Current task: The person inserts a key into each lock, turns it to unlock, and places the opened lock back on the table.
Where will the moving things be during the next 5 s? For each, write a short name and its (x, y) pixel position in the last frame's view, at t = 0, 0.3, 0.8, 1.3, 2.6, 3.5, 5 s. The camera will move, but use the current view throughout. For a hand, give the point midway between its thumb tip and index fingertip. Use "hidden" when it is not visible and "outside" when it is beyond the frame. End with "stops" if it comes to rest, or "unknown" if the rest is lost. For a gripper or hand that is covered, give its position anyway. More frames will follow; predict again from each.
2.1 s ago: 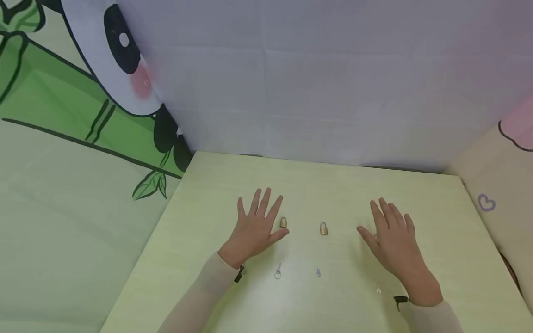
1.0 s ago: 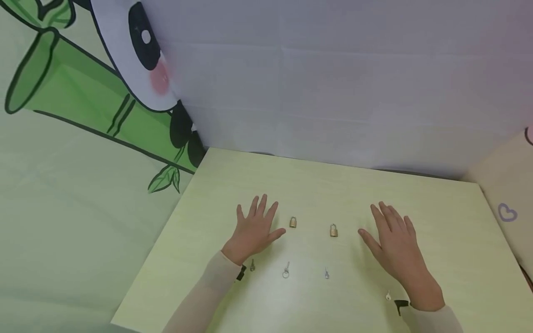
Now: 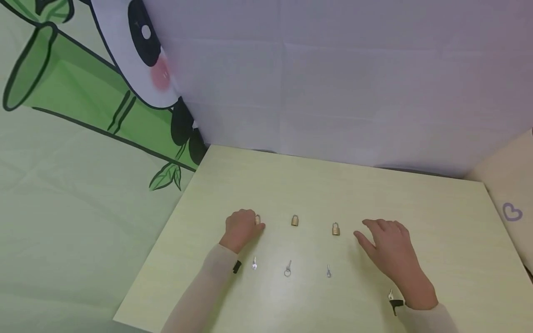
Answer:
small silver key: (254, 264) (254, 264) (254, 264) (254, 264) (253, 262) (263, 249) hidden
right hand: (351, 229) (342, 237) (307, 248) (260, 263) (250, 267) (257, 250) (263, 233)

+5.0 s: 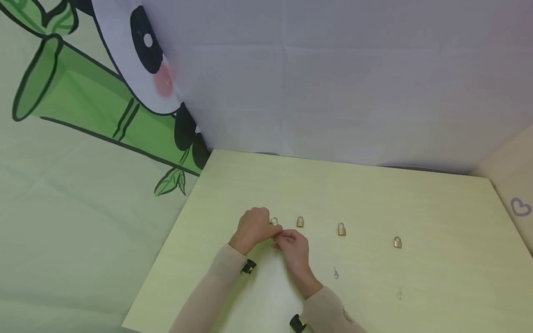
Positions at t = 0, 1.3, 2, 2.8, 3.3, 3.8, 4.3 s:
small brass padlock: (274, 222) (276, 220) (284, 226) stops
left hand: (263, 227) (260, 225) (276, 228) (277, 230) (276, 228) (276, 228) (271, 228)
right hand: (269, 235) (266, 237) (295, 231) (289, 231) (286, 237) stops

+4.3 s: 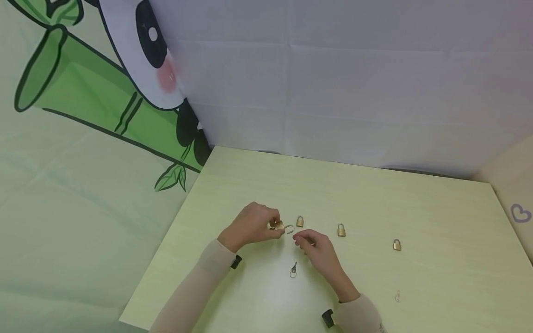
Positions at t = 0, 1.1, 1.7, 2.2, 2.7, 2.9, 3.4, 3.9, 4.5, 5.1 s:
small brass padlock: (281, 227) (268, 225) (266, 230) (266, 231) hidden hidden hidden hidden hidden hidden
small silver key: (272, 226) hidden hidden hidden (263, 242) (263, 242) hidden hidden hidden hidden
left hand: (272, 227) (254, 228) (254, 233) (255, 235) (259, 229) (263, 226) (276, 227) (291, 221) (292, 221) (289, 217)
right hand: (288, 238) (289, 239) (291, 241) (292, 241) (305, 244) (313, 242) (317, 246) (316, 249) (314, 253) (303, 265)

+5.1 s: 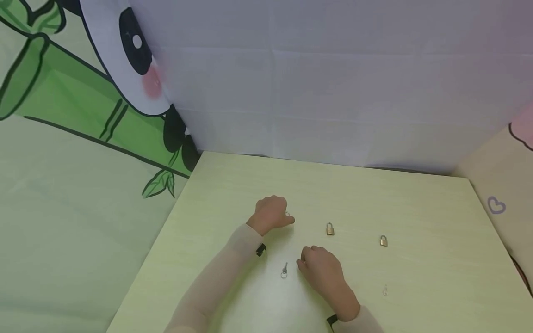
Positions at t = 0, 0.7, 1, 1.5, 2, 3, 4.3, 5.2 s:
small key on a ring: (284, 270) (284, 270) (283, 271) (281, 270) (284, 262) (290, 239) (291, 236) (289, 235)
right hand: (294, 263) (281, 271) (280, 271) (276, 270) (278, 263) (283, 241) (284, 233) (280, 233)

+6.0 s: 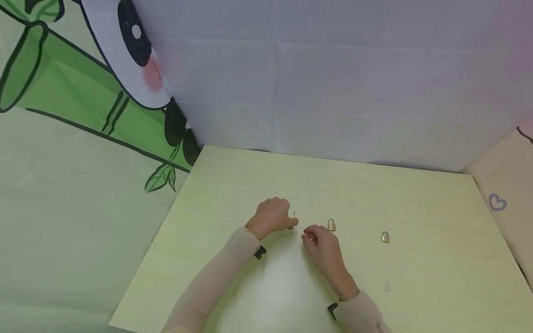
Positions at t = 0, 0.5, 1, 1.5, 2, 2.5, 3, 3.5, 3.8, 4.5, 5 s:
left hand: (281, 220) (282, 220) (284, 227) (283, 228) (283, 226) (297, 225) (317, 226) (325, 226) stops
right hand: (296, 236) (305, 239) (307, 241) (310, 242) (312, 247) (324, 251) (331, 254) (333, 257) (333, 257) (331, 259) (323, 271)

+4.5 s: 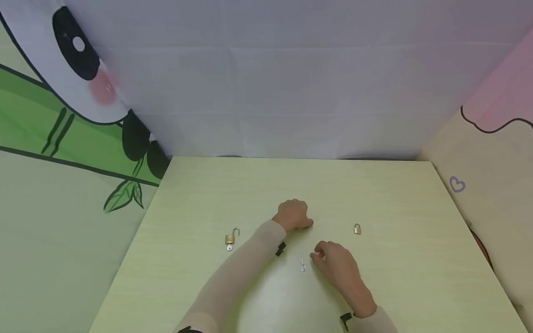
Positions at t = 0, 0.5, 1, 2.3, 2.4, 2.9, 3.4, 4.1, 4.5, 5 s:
small silver key: (302, 265) (302, 265) (302, 264) (303, 244) (303, 242) (304, 235) (304, 233) stops
right hand: (306, 255) (300, 268) (297, 268) (298, 243) (298, 241) (298, 235) (298, 233) (298, 229) stops

